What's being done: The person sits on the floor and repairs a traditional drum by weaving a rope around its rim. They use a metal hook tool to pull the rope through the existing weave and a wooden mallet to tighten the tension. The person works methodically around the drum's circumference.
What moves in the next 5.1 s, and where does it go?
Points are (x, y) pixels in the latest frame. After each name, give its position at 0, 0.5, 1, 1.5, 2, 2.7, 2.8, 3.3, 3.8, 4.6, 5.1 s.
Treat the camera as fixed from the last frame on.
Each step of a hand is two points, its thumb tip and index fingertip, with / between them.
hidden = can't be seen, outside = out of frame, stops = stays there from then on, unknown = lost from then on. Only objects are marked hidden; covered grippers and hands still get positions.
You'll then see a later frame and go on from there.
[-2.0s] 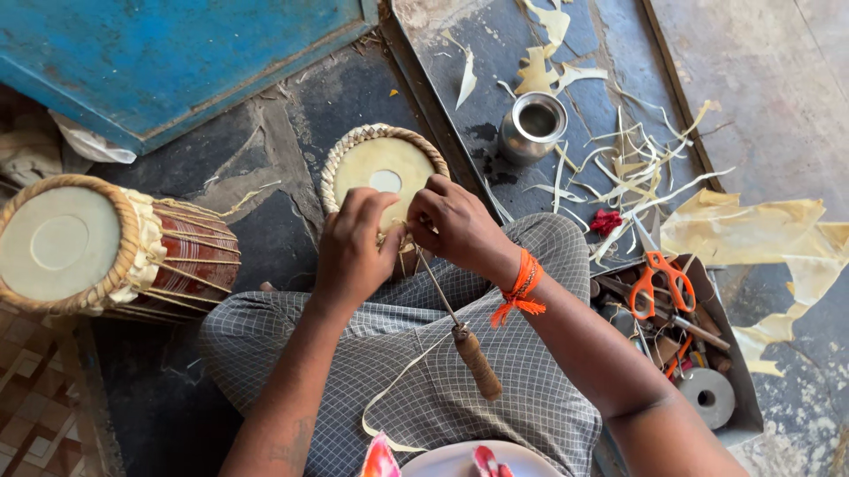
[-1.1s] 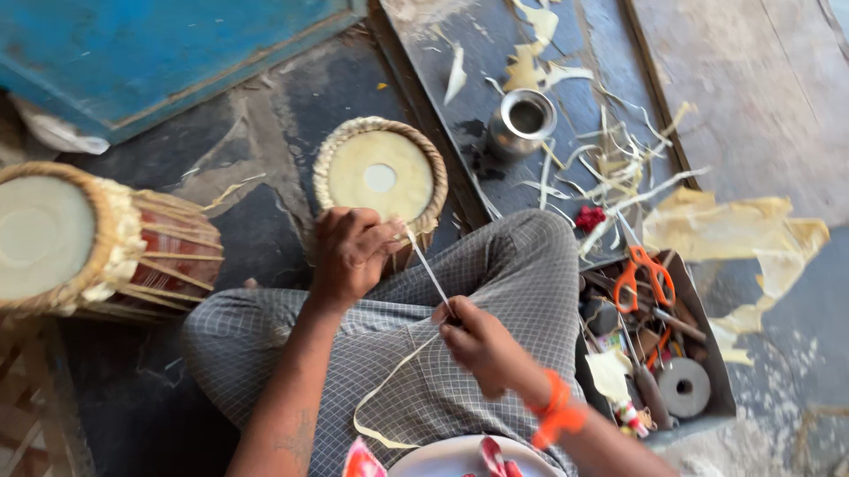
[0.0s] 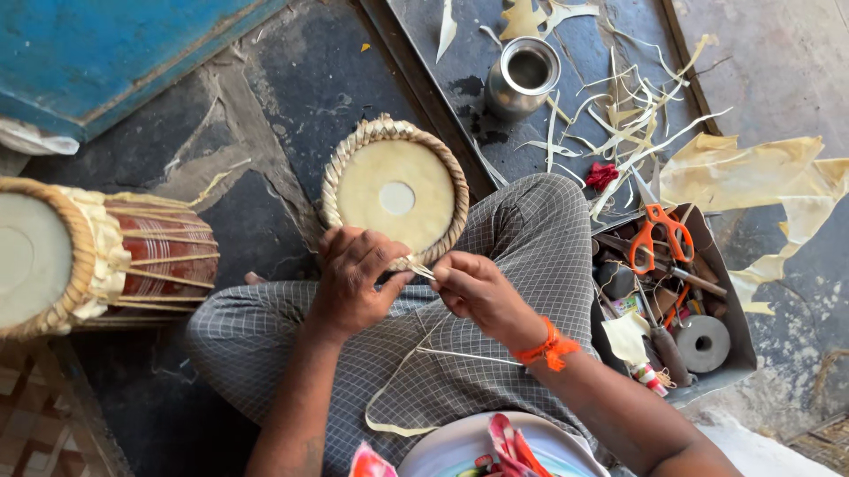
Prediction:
small wooden drum with braided rim: (394, 196) (402, 201) (402, 206) (401, 203) (400, 201) (394, 194) (389, 187) (388, 180) (357, 140) (360, 148) (357, 141)
metal hook tool with wooden handle: (520, 364) (520, 364) (520, 364) (520, 364) (520, 364) (520, 364) (520, 364) (520, 364) (527, 240) (466, 170) (486, 211)
left hand: (413, 277)/(409, 252) (422, 275)/(419, 271) (414, 283)/(414, 275) (412, 284)/(412, 276) (413, 283)/(410, 273) (411, 264)/(411, 260) (409, 259)/(411, 254) (417, 260)/(411, 235) (397, 168)/(393, 172) (357, 83)/(349, 85) (364, 95)/(341, 65)
right hand: (442, 272)/(438, 286) (459, 282)/(456, 298) (441, 312)/(439, 301) (442, 307)/(427, 301) (454, 286)/(443, 287) (455, 277)/(444, 276) (453, 273)/(443, 277) (494, 293)/(494, 281) (530, 251)/(516, 242) (464, 167)/(462, 167) (505, 236)/(504, 185)

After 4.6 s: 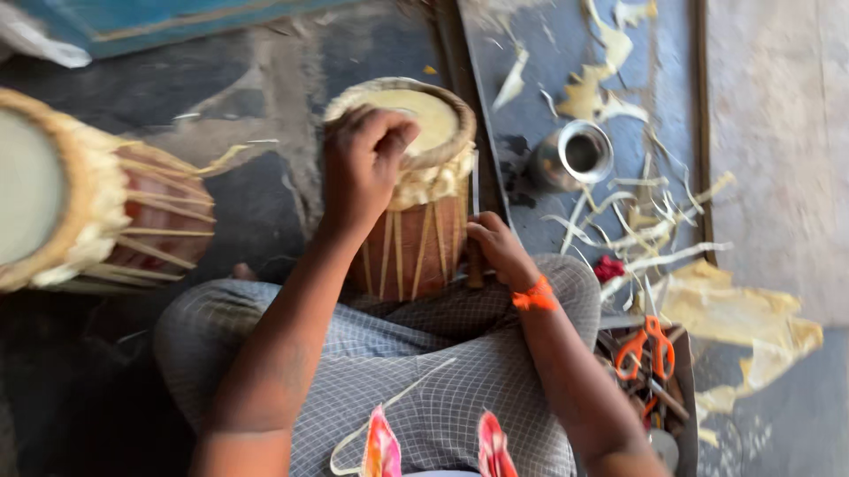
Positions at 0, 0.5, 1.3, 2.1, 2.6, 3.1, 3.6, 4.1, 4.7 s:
small wooden drum with braided rim: (405, 192) (396, 181) (398, 178) (399, 175) (395, 173) (386, 179) (382, 178) (377, 182) (371, 176)
metal hook tool with wooden handle: (475, 225) (518, 281) (486, 257) (488, 256) (501, 273) (513, 279) (517, 275) (509, 268) (501, 269)
left hand: (422, 130)/(410, 129) (418, 140)/(402, 105) (412, 124)/(400, 100) (416, 124)/(403, 97) (442, 161)/(409, 113) (457, 173)/(422, 127) (452, 173)/(416, 130) (430, 167)/(396, 132) (425, 163)/(389, 127)
right hand: (472, 221)/(468, 219) (523, 311)/(529, 259) (494, 293)/(500, 248) (495, 289)/(500, 245) (504, 302)/(503, 257) (519, 302)/(514, 262) (523, 294)/(510, 259) (518, 278)/(498, 250) (500, 285)/(499, 256)

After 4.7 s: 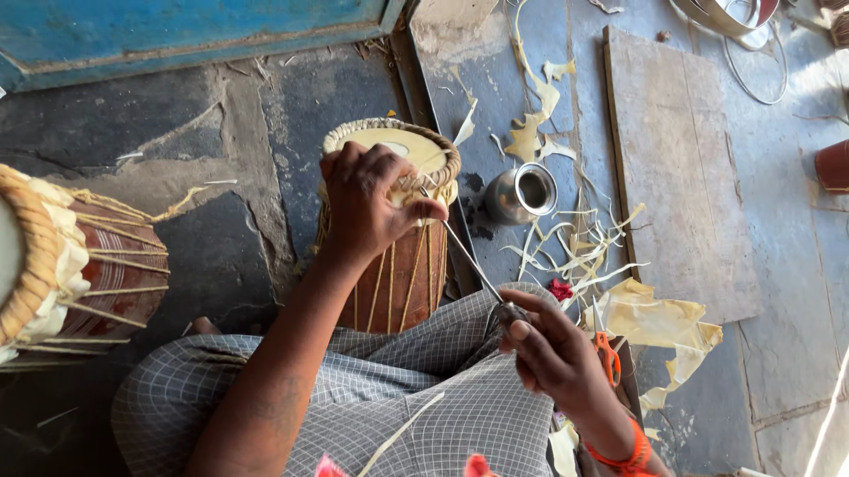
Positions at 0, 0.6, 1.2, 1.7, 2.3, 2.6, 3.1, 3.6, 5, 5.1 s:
small wooden drum with braided rim: (389, 223) (387, 214) (396, 222) (409, 245) (409, 246) (407, 249) (409, 255) (407, 258) (404, 258) (400, 249)
metal hook tool with wooden handle: (504, 309) (532, 232) (493, 125) (453, 108) (456, 130) (465, 137) (460, 138) (465, 182) (439, 217) (432, 225)
left hand: (450, 212)/(405, 174) (443, 197)/(395, 159) (399, 151)/(369, 143) (400, 173)/(370, 162) (403, 176)/(373, 165) (401, 178)/(370, 166) (398, 182)/(368, 171) (393, 185)/(363, 175) (379, 173)/(355, 173) (379, 170)/(356, 171)
right hand: (519, 326)/(508, 297) (556, 278)/(532, 228) (495, 140)/(477, 120) (445, 118)/(440, 109) (467, 147)/(449, 128) (455, 139)/(442, 131) (472, 153)/(447, 139) (473, 185)/(451, 172) (441, 220)/(429, 200) (433, 226)/(424, 205)

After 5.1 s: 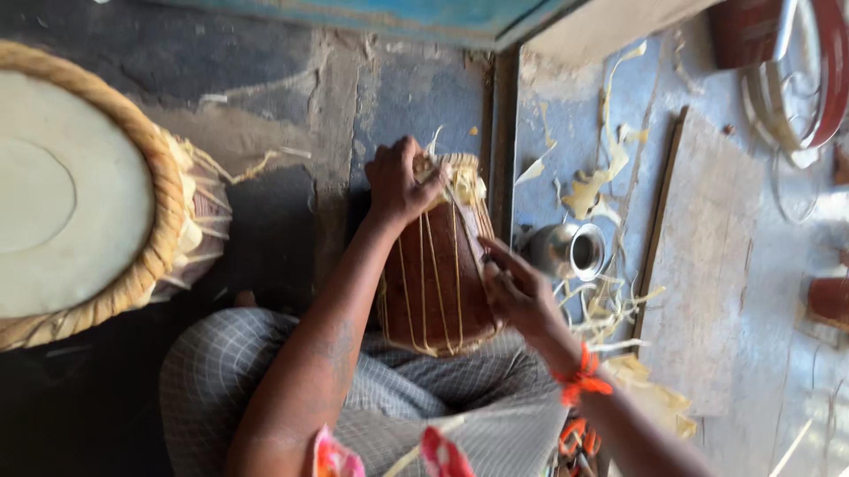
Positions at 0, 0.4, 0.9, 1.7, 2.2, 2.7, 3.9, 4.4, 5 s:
small wooden drum with braided rim: (435, 256) (436, 273) (456, 306) (489, 351) (482, 332) (482, 334) (470, 307) (432, 234) (433, 235)
metal hook tool with wooden handle: (486, 256) (481, 283) (451, 342) (471, 375) (471, 375) (471, 375) hidden (488, 346) (475, 427)
left hand: (445, 173)/(422, 163) (463, 189)/(441, 183) (492, 320)/(476, 303) (517, 353)/(525, 340) (510, 335)/(507, 324) (511, 341)/(510, 336) (483, 325)/(475, 307) (443, 200)/(436, 183) (438, 154)/(437, 137)
right hand: (494, 264)/(487, 235) (488, 307)/(476, 275) (433, 379)/(444, 348) (518, 337)/(508, 325) (518, 347)/(526, 342) (524, 341)/(527, 336) (488, 331)/(507, 329) (448, 345)/(453, 332) (469, 393)/(466, 371)

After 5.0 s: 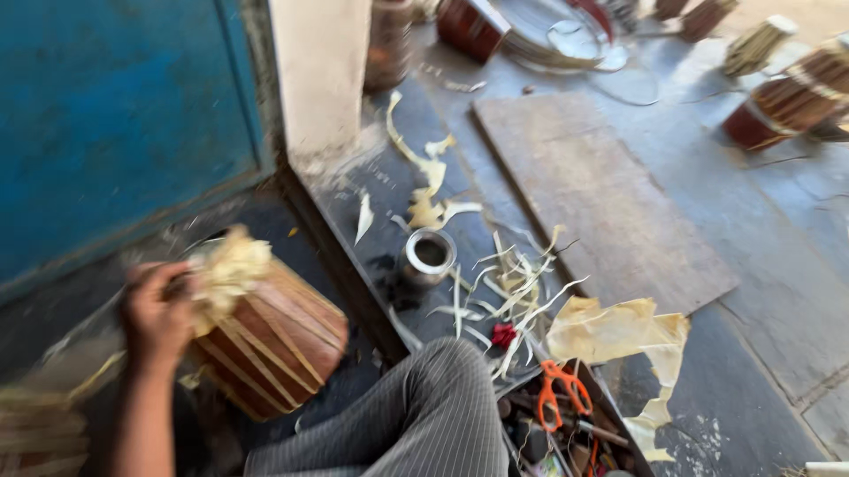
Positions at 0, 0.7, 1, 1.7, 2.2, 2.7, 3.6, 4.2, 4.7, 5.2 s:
small wooden drum with braided rim: (259, 322) (282, 323) (278, 326) (285, 325) (280, 319) (277, 318) (285, 323) (284, 329) (281, 330) (278, 325)
metal hook tool with wooden handle: (360, 428) outside outside outside (329, 275) (275, 262) (254, 273) (274, 286) (269, 330) (391, 323)
left hand: (200, 274)/(192, 266) (310, 322)/(298, 313) (308, 324)/(302, 319) (326, 348)/(319, 348) (317, 361)/(312, 354) (321, 368)/(312, 355) (333, 371)/(321, 363) (333, 370)/(326, 365) (339, 372)/(323, 351) (338, 371)/(325, 349)
right hand: (366, 410)/(344, 394) (317, 323)/(326, 321) (318, 320)/(327, 322) outside (463, 195)/(402, 219) (388, 183)/(348, 211) (331, 255)/(317, 238) (327, 252)/(310, 237) (389, 337)/(353, 301) (481, 342)/(447, 308)

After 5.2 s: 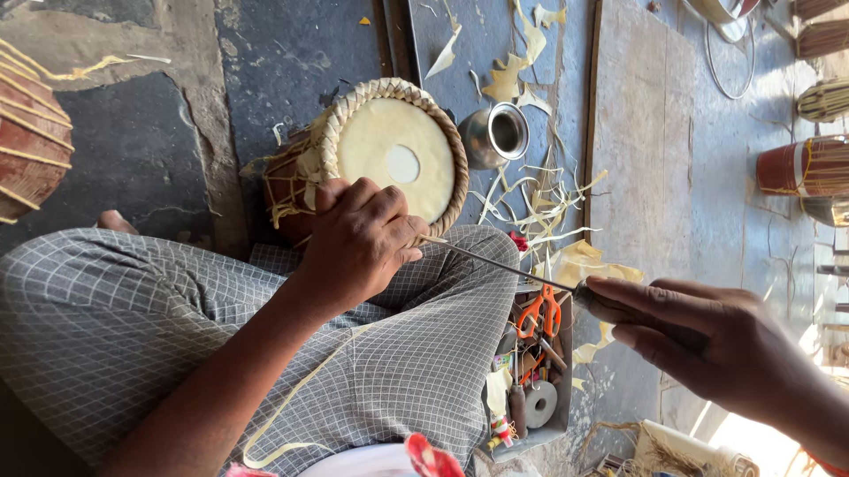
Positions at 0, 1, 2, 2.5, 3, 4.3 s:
small wooden drum with braided rim: (374, 166) (373, 156) (372, 150) (377, 146) (380, 147) (379, 129)
metal hook tool with wooden handle: (582, 293) (578, 301) (551, 289) (549, 309) (545, 297) (504, 305)
left hand: (421, 258)/(422, 229) (420, 252)/(419, 227) (416, 241)/(414, 218) (418, 240)/(415, 216) (418, 236)/(416, 214) (417, 214)/(417, 189)
right hand: (616, 338)/(594, 279) (609, 360)/(570, 300) (585, 351)/(545, 282) (572, 370)/(550, 304) (568, 338)/(548, 285) (525, 334)/(513, 292)

